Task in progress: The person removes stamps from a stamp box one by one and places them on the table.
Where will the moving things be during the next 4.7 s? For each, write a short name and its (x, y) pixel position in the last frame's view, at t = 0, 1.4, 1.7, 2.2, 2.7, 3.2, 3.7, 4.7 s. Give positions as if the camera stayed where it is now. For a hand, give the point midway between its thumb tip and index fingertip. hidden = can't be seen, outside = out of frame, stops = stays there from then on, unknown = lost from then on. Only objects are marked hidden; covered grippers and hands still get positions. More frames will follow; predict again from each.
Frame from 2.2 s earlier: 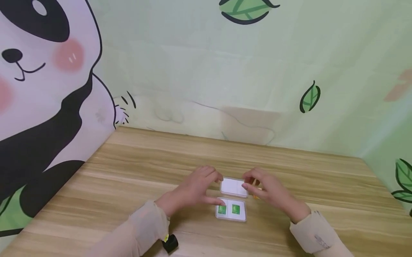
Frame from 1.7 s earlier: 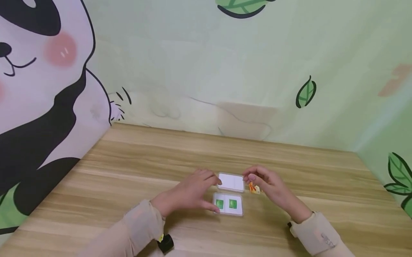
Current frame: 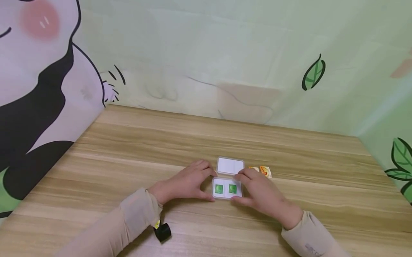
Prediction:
clear plastic box lid: (227, 188) (228, 189) (228, 188) (229, 187) (231, 186) (239, 183) (247, 178) (254, 175)
right hand: (229, 184) (228, 184) (228, 184) (229, 183) (232, 182) (237, 179) (245, 175) (250, 172)

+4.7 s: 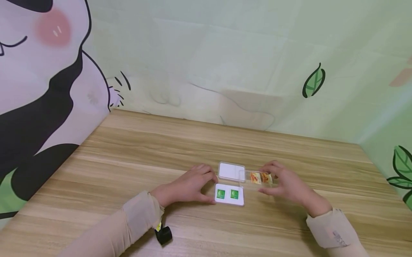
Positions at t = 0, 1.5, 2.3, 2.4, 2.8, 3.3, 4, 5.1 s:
clear plastic box lid: (256, 180) (266, 178) (274, 176) (275, 176) (278, 177) (282, 177) (285, 177) (288, 179)
right hand: (252, 177) (262, 174) (268, 173) (269, 173) (272, 173) (276, 173) (280, 173) (282, 176)

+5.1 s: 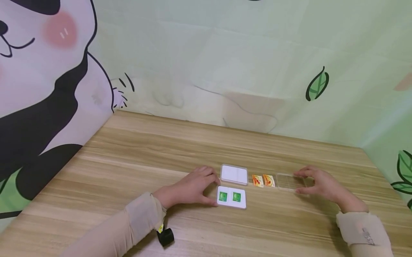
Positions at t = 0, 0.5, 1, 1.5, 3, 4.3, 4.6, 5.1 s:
right hand: (285, 179) (284, 180) (284, 180) (283, 181) (274, 168) (241, 187) (238, 190) (235, 193)

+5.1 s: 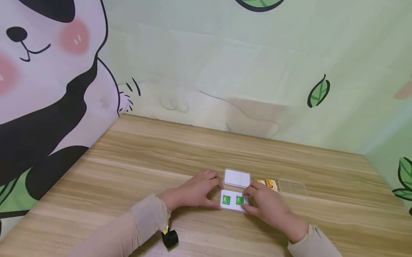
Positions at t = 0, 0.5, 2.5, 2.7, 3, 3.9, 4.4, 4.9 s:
green stamp: (240, 201) (240, 200) (242, 200) (242, 200) (243, 200) (247, 197) (250, 196) (252, 195)
right hand: (238, 196) (237, 196) (239, 195) (239, 196) (239, 195) (243, 193) (246, 192) (248, 192)

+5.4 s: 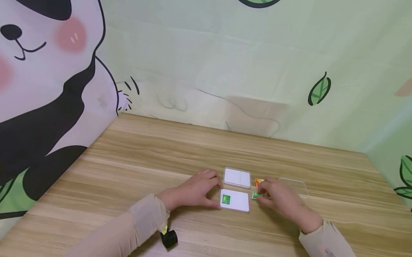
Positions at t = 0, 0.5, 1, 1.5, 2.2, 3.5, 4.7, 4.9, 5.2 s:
right hand: (252, 192) (253, 194) (252, 195) (252, 196) (251, 195) (249, 188) (233, 194) (231, 195) (228, 195)

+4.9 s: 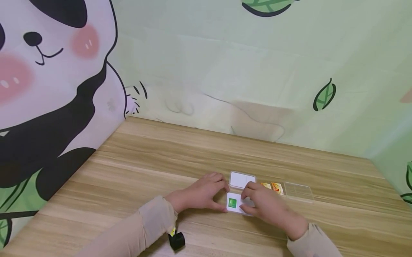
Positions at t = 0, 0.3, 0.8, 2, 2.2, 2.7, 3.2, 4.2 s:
green stamp: (232, 203) (232, 203) (232, 203) (233, 203) (234, 203) (235, 202) (239, 201) (246, 201)

